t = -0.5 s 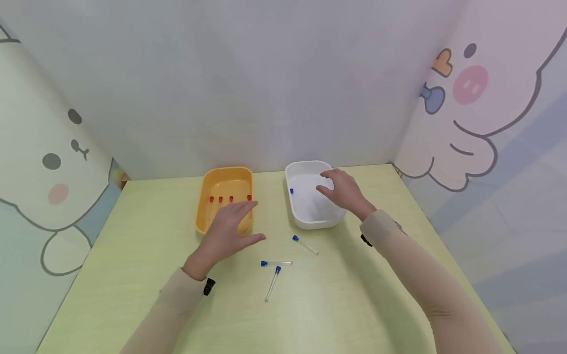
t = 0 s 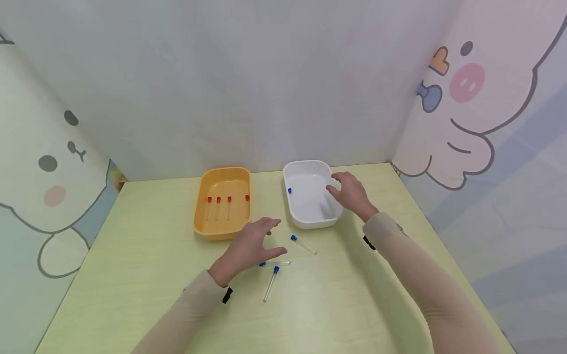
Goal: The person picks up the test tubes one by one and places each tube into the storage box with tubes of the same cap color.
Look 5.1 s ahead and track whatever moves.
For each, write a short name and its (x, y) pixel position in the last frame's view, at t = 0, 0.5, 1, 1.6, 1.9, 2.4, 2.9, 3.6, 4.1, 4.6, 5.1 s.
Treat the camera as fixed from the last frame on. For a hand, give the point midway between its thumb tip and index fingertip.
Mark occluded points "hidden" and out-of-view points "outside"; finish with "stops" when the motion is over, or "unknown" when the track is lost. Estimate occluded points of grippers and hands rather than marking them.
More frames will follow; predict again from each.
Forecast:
blue-capped test tube: (304, 245) (304, 245) (305, 247) (316, 252) (315, 257) (313, 258) (312, 257) (313, 251) (313, 238) (308, 217) (303, 203)
left hand: (283, 239) (297, 246) (305, 248) (320, 262) (320, 267) (318, 260) (316, 260) (319, 257) (318, 240) (312, 219) (307, 205)

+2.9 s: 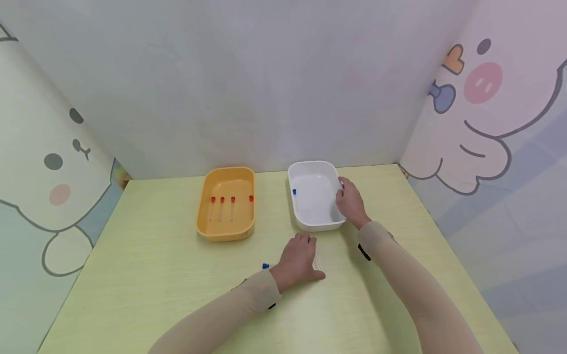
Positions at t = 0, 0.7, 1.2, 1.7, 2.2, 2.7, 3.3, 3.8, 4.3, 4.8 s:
blue-capped test tube: (316, 261) (317, 255) (317, 242) (312, 220) (308, 206) (306, 199) stops
left hand: (320, 264) (323, 262) (323, 244) (317, 223) (312, 207) (310, 199) stops

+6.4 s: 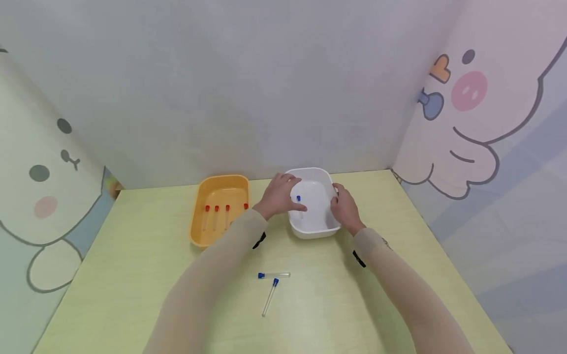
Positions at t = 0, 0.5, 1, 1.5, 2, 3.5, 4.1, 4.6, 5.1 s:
left hand: (304, 195) (296, 196) (290, 208) (282, 222) (277, 247) (273, 302) (272, 307) (274, 309) (276, 305)

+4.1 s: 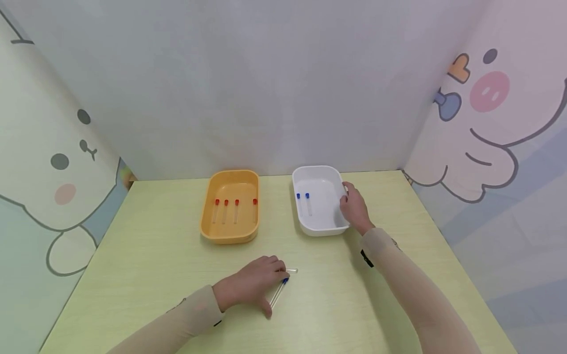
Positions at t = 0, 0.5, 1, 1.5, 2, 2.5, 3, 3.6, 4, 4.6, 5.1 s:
blue-capped test tube: (278, 293) (281, 295) (282, 292) (283, 287) (292, 267) (296, 243) (303, 223) (314, 209) (314, 203) stops
left hand: (280, 302) (282, 304) (284, 300) (284, 295) (294, 273) (300, 248) (307, 226) (317, 211) (317, 206) stops

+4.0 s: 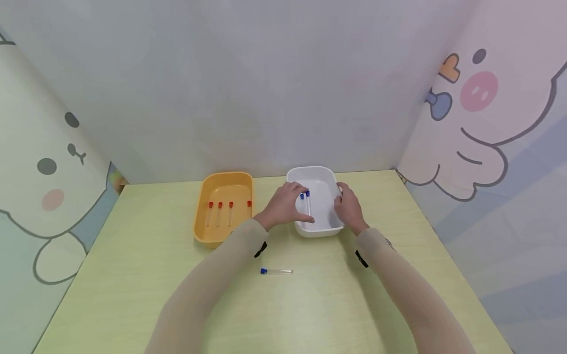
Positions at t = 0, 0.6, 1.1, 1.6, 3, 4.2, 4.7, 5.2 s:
left hand: (311, 207) (315, 208) (315, 207) (314, 209) (315, 202) (297, 202) (288, 226) (284, 252)

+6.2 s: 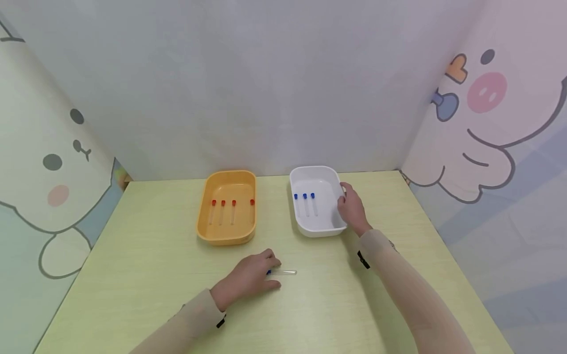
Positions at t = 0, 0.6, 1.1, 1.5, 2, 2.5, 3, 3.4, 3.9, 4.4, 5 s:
blue-capped test tube: (282, 272) (283, 279) (282, 279) (282, 276) (282, 277) (284, 275) (295, 256) (305, 229) (316, 206) (322, 198) (323, 199)
left hand: (279, 281) (278, 280) (278, 276) (279, 272) (286, 277) (287, 274) (298, 258) (309, 231) (318, 207) (325, 197) (326, 199)

